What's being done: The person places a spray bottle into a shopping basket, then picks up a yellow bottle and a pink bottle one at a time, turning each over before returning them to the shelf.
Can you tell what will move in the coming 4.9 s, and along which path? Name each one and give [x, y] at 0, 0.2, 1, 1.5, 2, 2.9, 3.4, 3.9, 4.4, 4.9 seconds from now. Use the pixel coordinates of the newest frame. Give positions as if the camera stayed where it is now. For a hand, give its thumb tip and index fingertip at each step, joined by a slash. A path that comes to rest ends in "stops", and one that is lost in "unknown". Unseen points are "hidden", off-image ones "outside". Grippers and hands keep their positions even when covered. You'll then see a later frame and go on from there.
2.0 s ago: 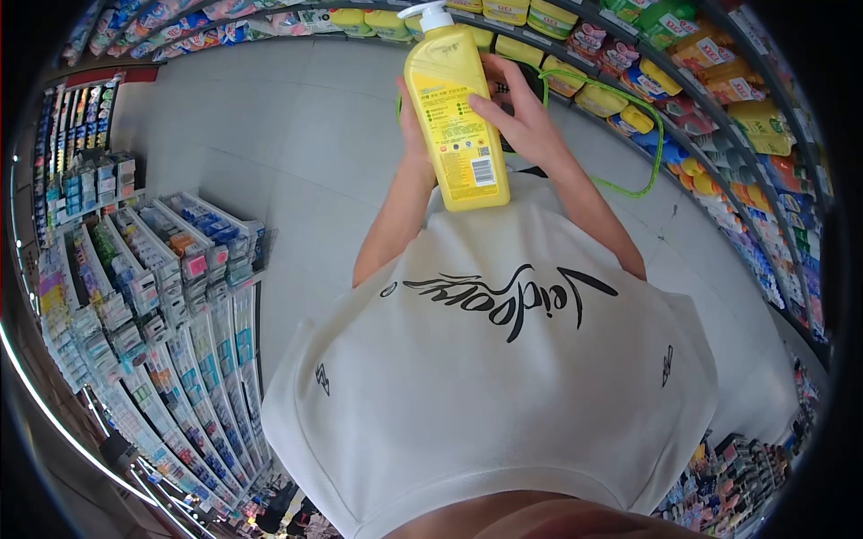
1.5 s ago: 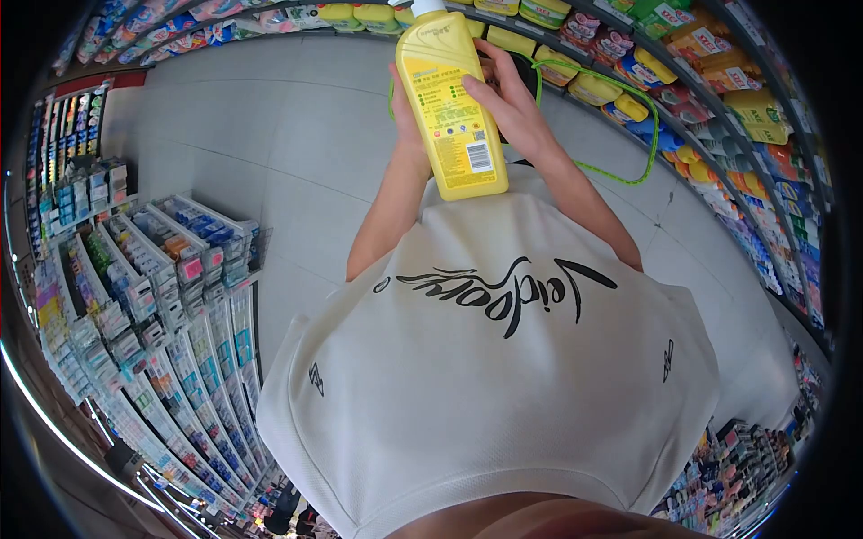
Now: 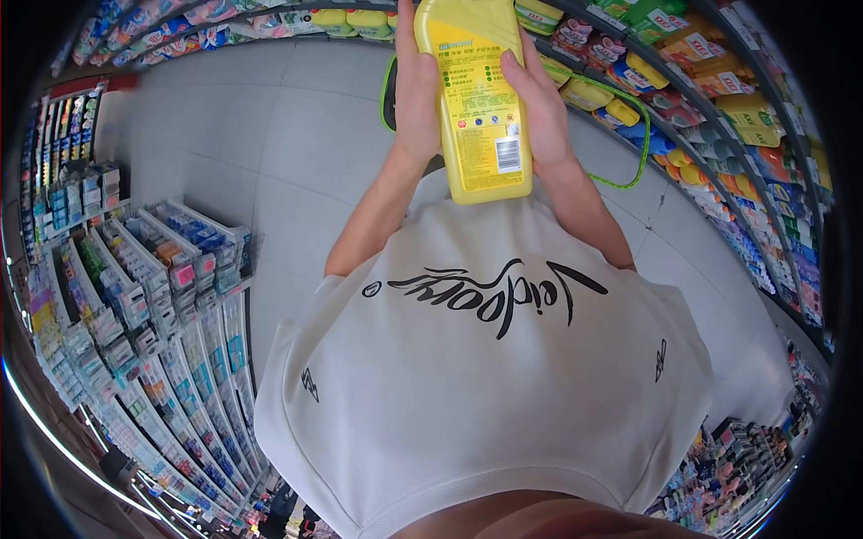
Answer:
yellow AXE dish soap pump bottle: [476, 97] [481, 97] [509, 74] [508, 77] [509, 72] [541, 79] [549, 91] [554, 94] [559, 95] [560, 97]
left hand: [425, 43]/outside [437, 53]/outside [507, 135]/[445, 38] [494, 123]/[439, 37] [491, 123]/[501, 85] [531, 163]/[499, 77] [535, 168]/[510, 90] [537, 169]/[515, 93] [541, 168]/[521, 94] [545, 170]/[527, 94]
right hand: [507, 54]/[499, 23] [510, 60]/[502, 21] [544, 47]/[534, 8] [541, 54]/[534, 11] [556, 45]/[528, 17] [605, 47]/[515, 25] [611, 60]/[517, 33] [613, 61]/[531, 32] [617, 62]/[535, 34] [623, 66]/[526, 34]

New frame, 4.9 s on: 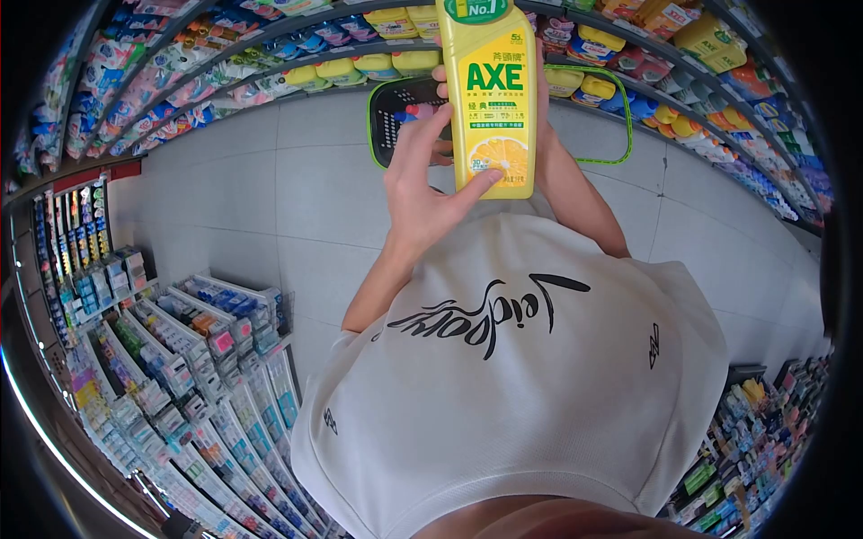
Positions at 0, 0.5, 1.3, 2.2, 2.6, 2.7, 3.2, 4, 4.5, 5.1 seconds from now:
yellow AXE dish soap pump bottle: [492, 96] [481, 102] [450, 120] [430, 114] [432, 119] [431, 121] [437, 130] stops
pink bottle with red cap: [421, 112] [421, 112] [421, 112] [421, 112] [421, 112] [421, 112] [421, 112] [423, 109] [433, 112] [440, 102]
left hand: [494, 171]/[450, 107] [485, 159]/[435, 103] [455, 147]/[436, 116] [429, 124]/[421, 116] [426, 149]/[422, 149] [428, 150]/[425, 150] [432, 145]/[425, 146] [419, 110]/[402, 102] [431, 111]/[425, 110] [439, 108]/[435, 102]
right hand: [541, 41]/[446, 49] [527, 58]/[466, 60] [442, 121]/[444, 77] [421, 118]/[422, 99] [421, 125]/[436, 109] [421, 126]/[435, 111] [433, 135]/[445, 124] [453, 132]/[460, 128] [458, 135]/[464, 131] [461, 102]/[467, 115]

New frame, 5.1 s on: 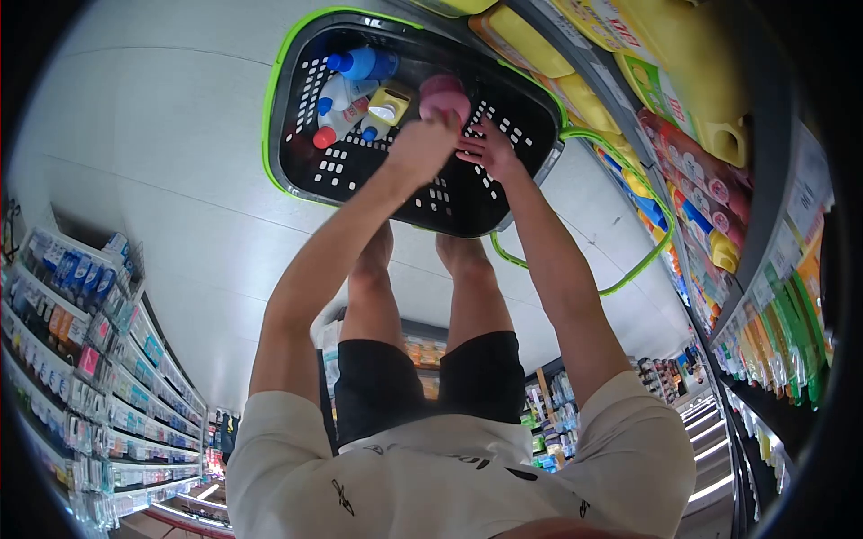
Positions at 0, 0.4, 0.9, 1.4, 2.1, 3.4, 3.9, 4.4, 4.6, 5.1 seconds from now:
pink bottle with red cap: [444, 102] [488, 311] [557, 504] [617, 492] [568, 487] [587, 468] [596, 454] [619, 454] [627, 459] [642, 444]
left hand: [442, 142]/[443, 123] [486, 481]/[516, 474] unknown
right hand: [478, 116]/[467, 128] [488, 284]/[459, 281] [562, 513]/[550, 491] outside outside [580, 519]/[586, 510] [595, 500]/[599, 491] [628, 482]/[634, 481] [637, 486]/[639, 488] [651, 473]/[652, 473]

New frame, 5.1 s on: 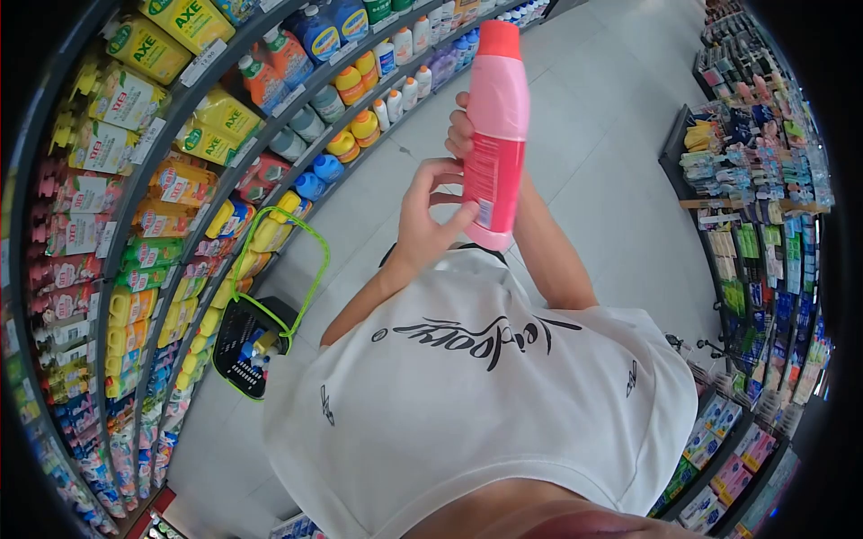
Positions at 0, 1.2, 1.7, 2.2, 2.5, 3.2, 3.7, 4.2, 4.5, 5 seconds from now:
pink bottle with red cap: [495, 137] [565, 32] [574, 3] outside outside outside outside outside outside outside
left hand: [476, 207]/[464, 169] [577, 69]/[569, 56] [587, 28]/[582, 22] outside outside outside outside outside outside outside
right hand: [504, 99]/[473, 109] [573, 13]/[562, 21] outside outside outside outside outside outside outside outside

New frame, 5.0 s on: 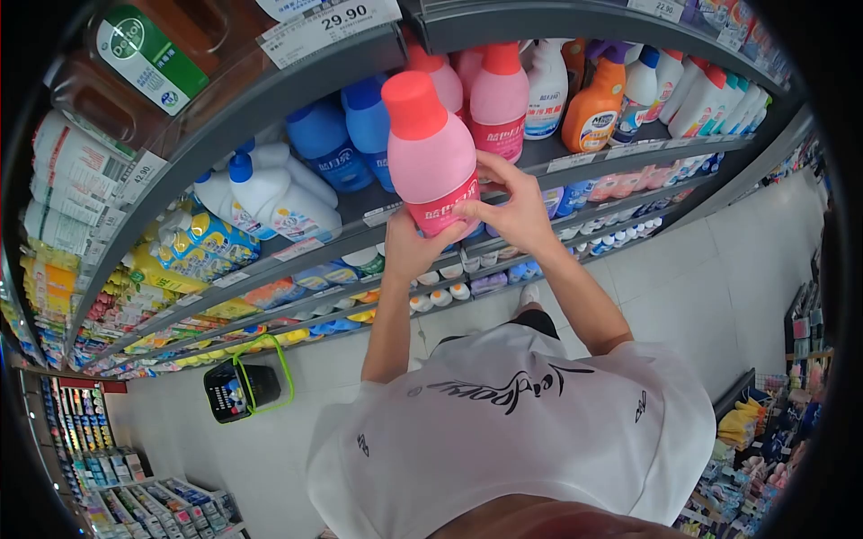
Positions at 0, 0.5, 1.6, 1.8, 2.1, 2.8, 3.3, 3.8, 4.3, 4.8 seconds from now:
pink bottle with red cap: [431, 159] [440, 144] [445, 136] [448, 130] [447, 123] stops
left hand: [463, 227]/[444, 201] [466, 201]/[433, 164] [462, 182]/[424, 153] [461, 183]/[420, 148] [461, 182]/[416, 154] [466, 176]/[420, 152] stops
right hand: [456, 212]/[466, 155] [461, 190]/[474, 137] [462, 177]/[480, 133] [472, 169]/[487, 132] [497, 145]/[531, 109] [494, 141]/[531, 101] [497, 141]/[539, 101] stops

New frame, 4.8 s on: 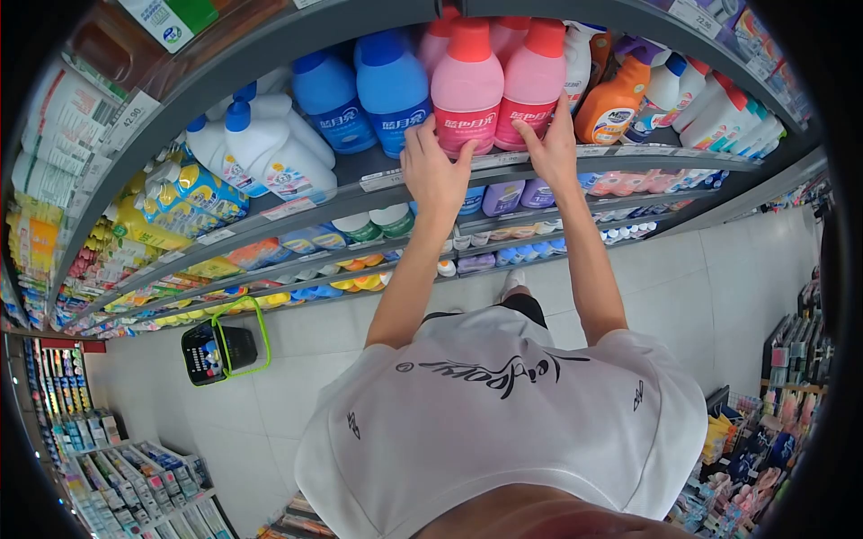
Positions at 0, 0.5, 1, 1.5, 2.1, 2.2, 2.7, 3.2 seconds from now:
left hand: [473, 144]/[434, 119] [462, 152]/[438, 130] [443, 255]/[438, 256] [417, 395]/[415, 397] [436, 441]/[430, 436] [434, 447]/[429, 440] [421, 425]/[417, 421] [388, 455]/[390, 451]
right hand: [518, 119]/[557, 86] [514, 123]/[559, 88] [532, 143]/[566, 114] [487, 317]/[485, 306] [503, 392]/[501, 386] [513, 386]/[512, 382] [554, 398]/[553, 399] [480, 380]/[484, 378]

